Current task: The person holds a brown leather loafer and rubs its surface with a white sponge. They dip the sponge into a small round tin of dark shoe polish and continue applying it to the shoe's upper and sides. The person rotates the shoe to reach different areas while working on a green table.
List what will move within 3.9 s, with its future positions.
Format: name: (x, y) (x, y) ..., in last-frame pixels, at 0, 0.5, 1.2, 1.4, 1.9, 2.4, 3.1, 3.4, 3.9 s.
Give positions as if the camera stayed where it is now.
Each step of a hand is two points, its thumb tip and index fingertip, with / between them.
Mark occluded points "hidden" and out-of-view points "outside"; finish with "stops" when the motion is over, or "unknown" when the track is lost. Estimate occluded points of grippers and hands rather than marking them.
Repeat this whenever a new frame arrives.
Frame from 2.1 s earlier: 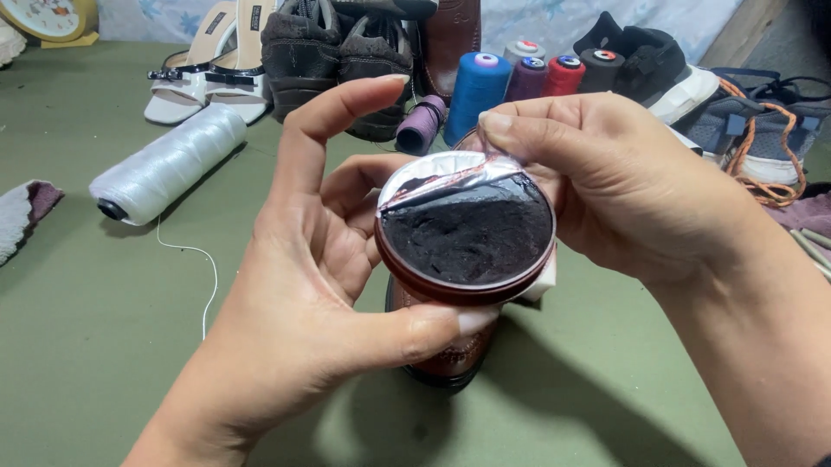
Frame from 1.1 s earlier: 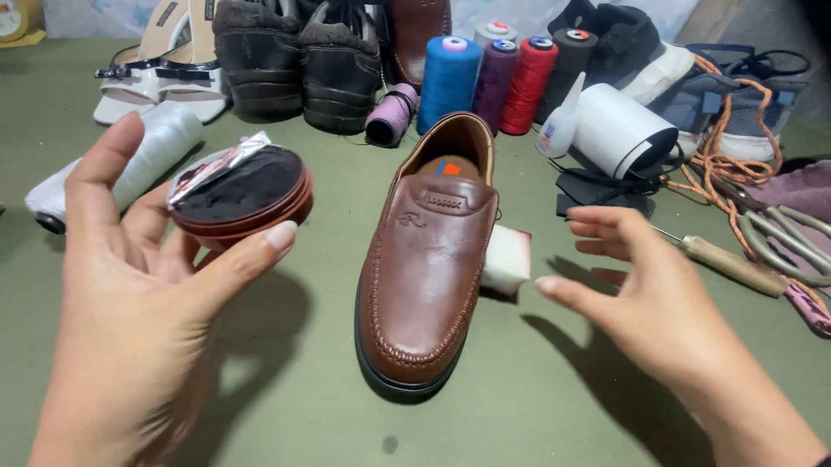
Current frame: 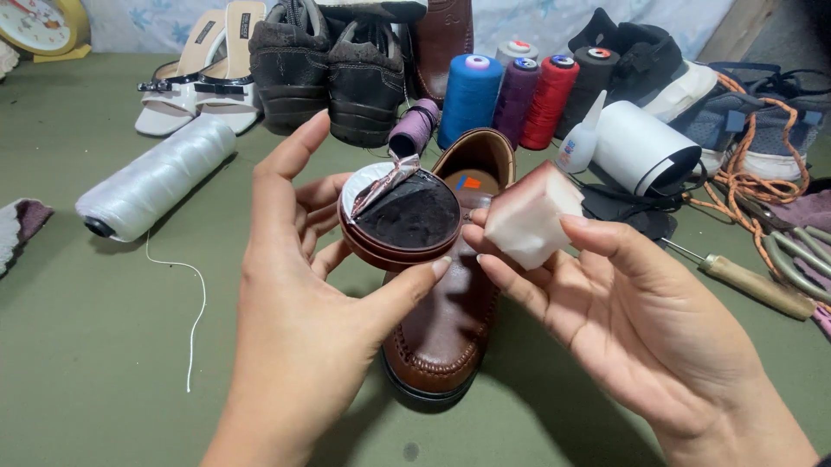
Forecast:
round shoe polish tin: (400, 217) (408, 211) (416, 221) (409, 223) (389, 216) (423, 222) (418, 240) (415, 243) (427, 246)
white sponge: (534, 215) (562, 202) (494, 186) (489, 185) (465, 159) (455, 160) (460, 191) (465, 211) (477, 224)
left hand: (436, 264)/(328, 122) (442, 267)/(336, 121) (473, 274)/(354, 98) (463, 278)/(346, 106) (444, 270)/(318, 95) (468, 267)/(333, 86) (472, 279)/(338, 85) (481, 277)/(342, 80) (486, 286)/(364, 83)
right hand: (570, 224)/(510, 194) (559, 214)/(546, 187) (481, 180)/(481, 151) (491, 194)/(497, 149) (475, 180)/(464, 122) (463, 169)/(466, 122) (452, 207)/(454, 149) (456, 190)/(462, 170) (482, 193)/(481, 175)

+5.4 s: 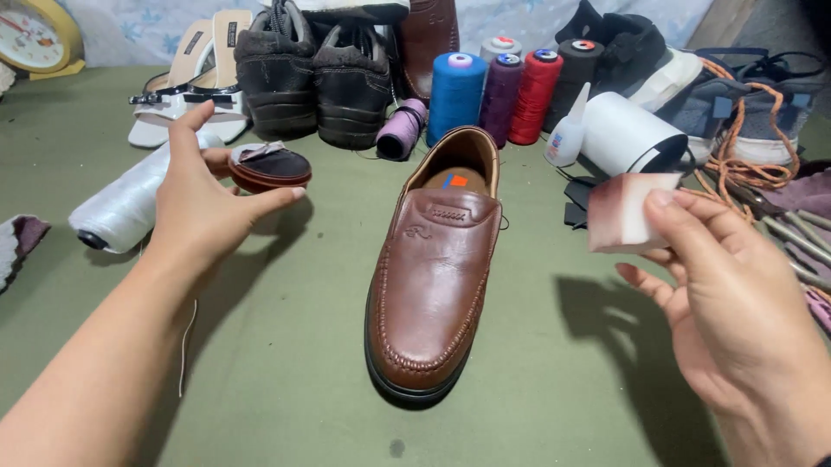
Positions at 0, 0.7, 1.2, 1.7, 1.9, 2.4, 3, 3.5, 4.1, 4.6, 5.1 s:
round shoe polish tin: (270, 169) (260, 187) stops
brown leather loafer: (435, 266) (444, 256) (480, 244) (460, 238) (458, 238) (462, 217) (437, 213) (427, 220) (465, 235) (476, 253) (473, 255)
white sponge: (628, 213) (535, 255) (600, 218) (550, 213) (583, 192) (560, 220) (547, 183) (527, 98) (575, 30) (540, 83) (518, 131)
left hand: (297, 194)/(212, 112) (396, 228)/(377, 292) (425, 215)/(469, 224) (414, 212)/(421, 251) (400, 219)/(395, 256) (393, 208)/(414, 198) (374, 209)/(409, 174) (386, 226)/(382, 171) (423, 251)/(420, 192) (432, 257)/(432, 208) (431, 255)/(434, 209)
right hand: (658, 200)/(667, 203) (570, 243)/(517, 249) (636, 208)/(572, 216) (520, 208)/(548, 203) (492, 206)/(531, 189) (544, 215)/(573, 193) (512, 233)/(541, 174) (500, 140)/(517, 58) (557, 46)/(570, 10) (529, 105)/(530, 65) (516, 135)/(520, 90)

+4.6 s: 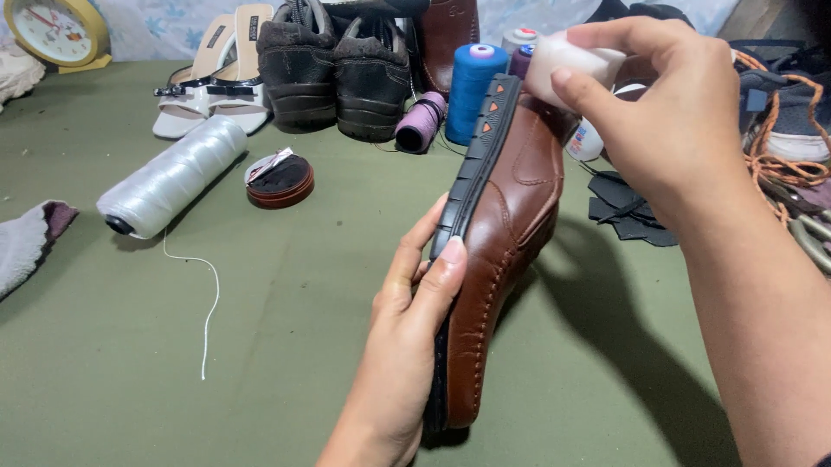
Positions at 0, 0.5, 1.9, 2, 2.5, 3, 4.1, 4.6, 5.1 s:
brown leather loafer: (500, 246) (497, 248) (443, 171) (446, 174) (455, 171) (421, 164) (455, 219) (476, 251) (429, 228)
white sponge: (569, 71) (547, 120) (590, 70) (628, 48) (668, 101) (593, 240) (579, 31) (568, 143) (536, 132)
left hand: (456, 248)/(455, 200) (455, 246)/(457, 201) (341, 184)/(462, 145) (347, 188)/(467, 149) (357, 186)/(477, 142) (348, 195)/(443, 159) (360, 217)/(467, 187) (443, 239)/(457, 208) (417, 261)/(347, 201)
right hand: (557, 94)/(559, 52) (544, 124)/(549, 77) (604, 71)/(632, 53) (613, 56)/(633, 49) (652, 118)/(695, 102) (529, 180)/(585, 158) (602, 26)/(624, 37) (557, 145)/(557, 122) (524, 148)/(524, 121)

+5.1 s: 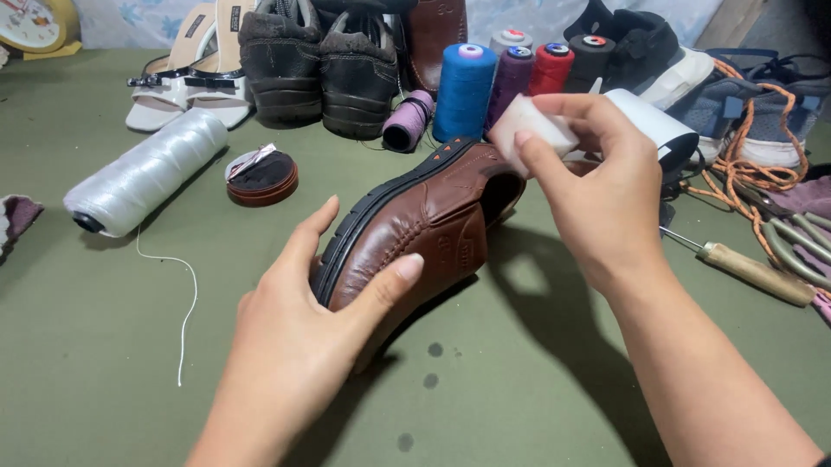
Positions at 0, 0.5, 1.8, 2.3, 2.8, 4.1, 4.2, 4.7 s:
brown leather loafer: (422, 231) (417, 226) (438, 230) (430, 235) (409, 248) (435, 240) (413, 244) (403, 239)
white sponge: (530, 135) (500, 140) (545, 140) (506, 163) (446, 221) (537, 164) (481, 187) (457, 234)
left hand: (411, 265)/(336, 202) (405, 280)/(367, 205) (412, 298)/(378, 210) stops
right hand: (518, 151)/(518, 124) (463, 160)/(491, 119) (517, 125)/(537, 130) (452, 173)/(480, 158) (407, 243)/(430, 206) (492, 170)/(516, 150) (450, 207)/(474, 179) (452, 230)/(475, 197)

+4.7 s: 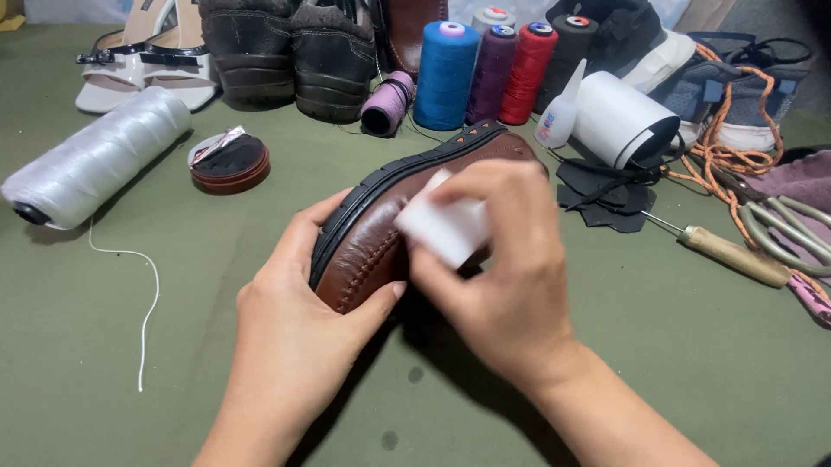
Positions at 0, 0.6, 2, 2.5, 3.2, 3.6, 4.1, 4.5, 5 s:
brown leather loafer: (387, 227) (402, 219) (421, 219) (473, 249) (411, 224) (417, 212) (434, 214) (455, 214) (462, 253)
white sponge: (445, 221) (478, 195) (520, 124) (600, 152) (509, 141) (538, 118) (610, 104) (591, 140) (594, 143)
left hand: (393, 292)/(360, 198) (397, 293)/(358, 199) (394, 279)/(354, 204) (399, 238)/(425, 243) (348, 265)/(340, 258) (361, 286)/(340, 260) (384, 300)/(352, 246) (411, 302)/(360, 232) (491, 358)/(428, 301)
right hand: (439, 217)/(464, 181) (458, 202)/(476, 170) (515, 118)/(532, 108) (612, 147)/(631, 134) (542, 124)/(578, 101) (566, 111)/(602, 85) (605, 107)/(641, 81) (592, 143)/(610, 136) (573, 165)/(595, 160)

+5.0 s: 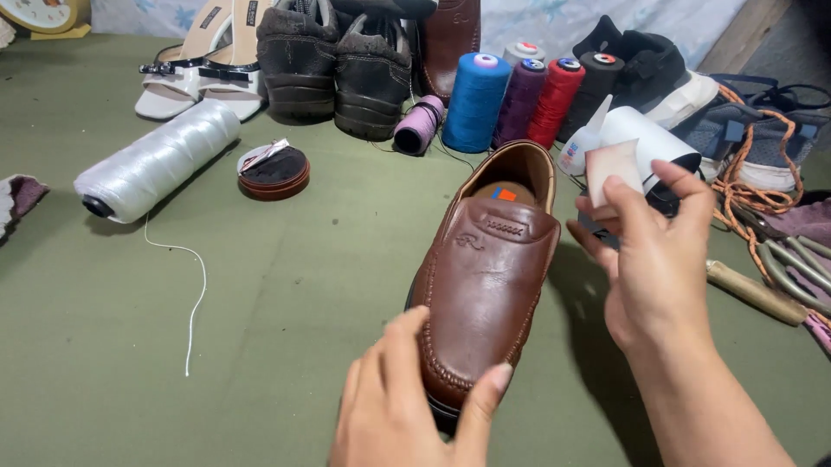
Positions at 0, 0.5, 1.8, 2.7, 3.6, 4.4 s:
brown leather loafer: (483, 272) (501, 263) (493, 273) (497, 269) (490, 279) (519, 288)
white sponge: (613, 174) (577, 203) (553, 237) (555, 210) (519, 213) (594, 250)
left hand: (506, 375)/(448, 316) (545, 332)/(462, 301) (473, 185)/(495, 208) (462, 148)/(505, 209) (454, 144)/(506, 206) (563, 219)/(523, 214)
right hand: (591, 194)/(614, 190) (589, 208)/(597, 220) (519, 252)/(566, 220) (514, 227)/(563, 201) (501, 250)/(519, 208) (592, 260)/(607, 231)

